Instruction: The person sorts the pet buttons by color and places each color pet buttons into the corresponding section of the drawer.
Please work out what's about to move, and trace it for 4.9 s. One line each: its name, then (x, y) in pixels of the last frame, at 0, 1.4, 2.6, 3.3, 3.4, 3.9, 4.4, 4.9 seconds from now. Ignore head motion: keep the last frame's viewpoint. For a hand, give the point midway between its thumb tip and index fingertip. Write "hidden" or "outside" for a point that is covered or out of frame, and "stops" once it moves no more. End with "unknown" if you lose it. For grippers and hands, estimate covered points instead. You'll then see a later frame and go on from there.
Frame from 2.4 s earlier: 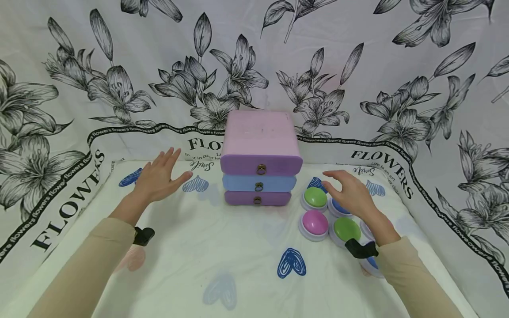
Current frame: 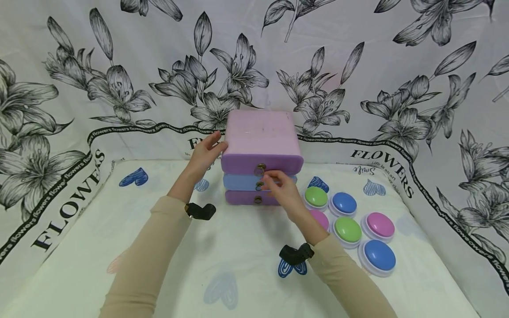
purple drawer with brass ring pull: (262, 163) (262, 166) (262, 179) (263, 185) (263, 186) (264, 189) (264, 192) (264, 194)
right hand: (257, 176) (250, 177) (250, 203) (253, 218) (253, 220) (256, 228) (255, 235) (254, 239)

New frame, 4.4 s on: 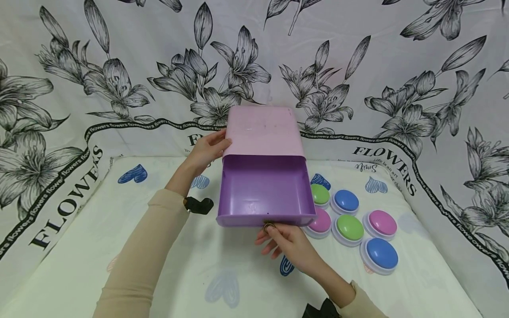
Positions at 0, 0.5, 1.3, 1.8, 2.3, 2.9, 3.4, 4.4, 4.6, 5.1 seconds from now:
pink pet button: (320, 222) (320, 222) (320, 222) (320, 222) (320, 222) (320, 222) (320, 220) (321, 219) (324, 215) (335, 202)
right hand: (257, 234) (256, 239) (259, 243) (278, 246) (304, 228) (313, 218) (310, 218) (315, 218) (320, 214) (332, 200)

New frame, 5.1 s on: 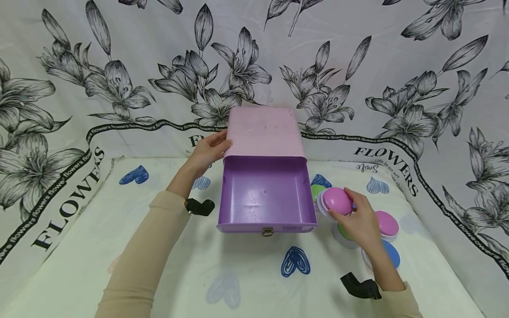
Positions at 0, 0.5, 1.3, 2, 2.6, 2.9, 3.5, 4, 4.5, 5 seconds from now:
pink pet button: (336, 202) (340, 190) (327, 173) (296, 171) (270, 177) (259, 181) (248, 186) (244, 189) (245, 191) (248, 190)
right hand: (333, 201) (337, 187) (324, 171) (292, 169) (265, 175) (254, 180) (242, 184) stops

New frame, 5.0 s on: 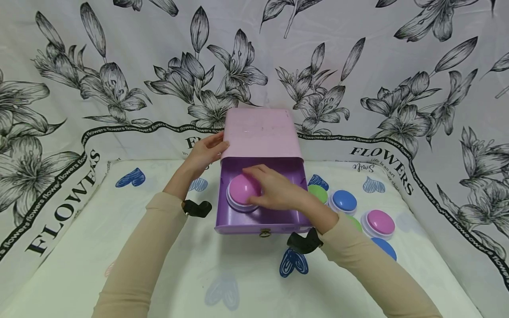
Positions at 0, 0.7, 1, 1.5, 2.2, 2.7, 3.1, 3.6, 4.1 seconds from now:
right hand: (239, 186) (265, 171) (287, 168) (325, 178) (364, 193) (377, 208) (378, 219) (378, 224) (379, 223)

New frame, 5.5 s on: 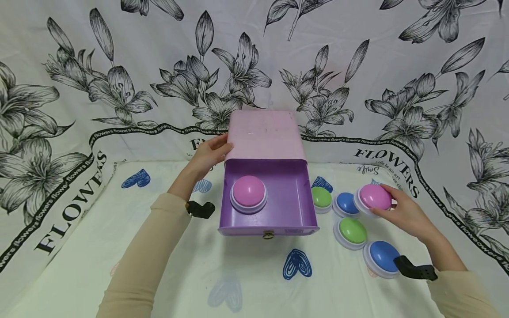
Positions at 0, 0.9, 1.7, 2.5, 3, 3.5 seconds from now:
pink pet button: (373, 200) (346, 183) (317, 175) (292, 182) (286, 186) (284, 188)
right hand: (372, 198) (344, 182) (316, 175) (290, 181) (282, 186) (280, 188)

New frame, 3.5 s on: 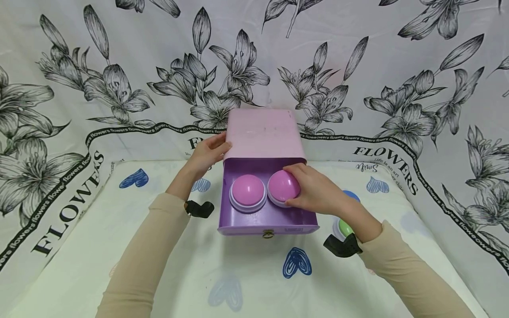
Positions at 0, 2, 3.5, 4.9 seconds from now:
right hand: (279, 187) (274, 186) (272, 260) (257, 248)

